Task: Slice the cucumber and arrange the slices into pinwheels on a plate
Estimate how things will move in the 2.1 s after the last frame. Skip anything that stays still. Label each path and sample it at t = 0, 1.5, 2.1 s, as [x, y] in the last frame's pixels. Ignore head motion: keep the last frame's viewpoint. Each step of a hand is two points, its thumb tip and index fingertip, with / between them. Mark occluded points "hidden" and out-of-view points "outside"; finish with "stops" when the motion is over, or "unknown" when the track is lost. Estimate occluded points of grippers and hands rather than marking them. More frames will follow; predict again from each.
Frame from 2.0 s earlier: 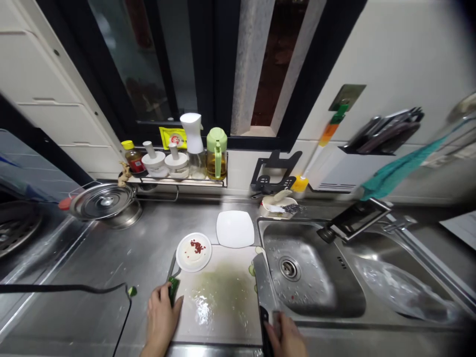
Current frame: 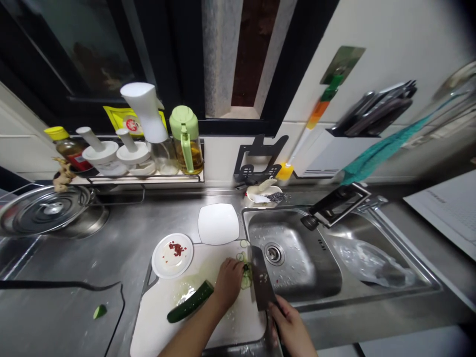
dark green cucumber: [190, 302] [201, 294] [205, 301]
black-handled kitchen knife: [263, 286] [240, 295] [244, 292]
left hand: [240, 269]/[245, 265] [203, 299]/[205, 282] [208, 304]/[211, 289]
right hand: [266, 300]/[260, 299] [251, 318]/[242, 310] [256, 318]/[247, 310]

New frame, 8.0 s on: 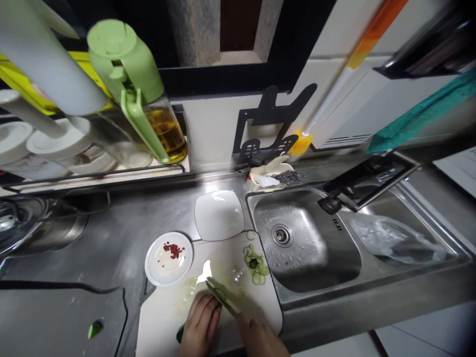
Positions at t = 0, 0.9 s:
black-handled kitchen knife: [225, 299] [231, 307]
right hand: [255, 332]/[238, 325] [268, 353]/[244, 329]

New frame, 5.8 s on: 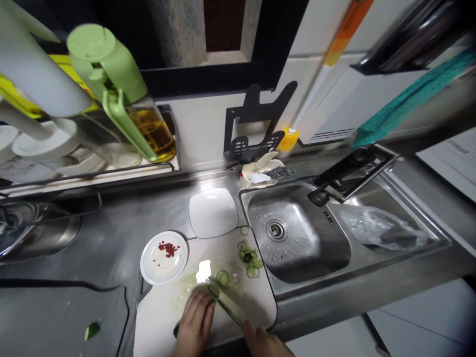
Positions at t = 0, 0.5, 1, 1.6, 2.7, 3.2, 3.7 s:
black-handled kitchen knife: hidden hidden [222, 298] [214, 291] hidden hidden [221, 297]

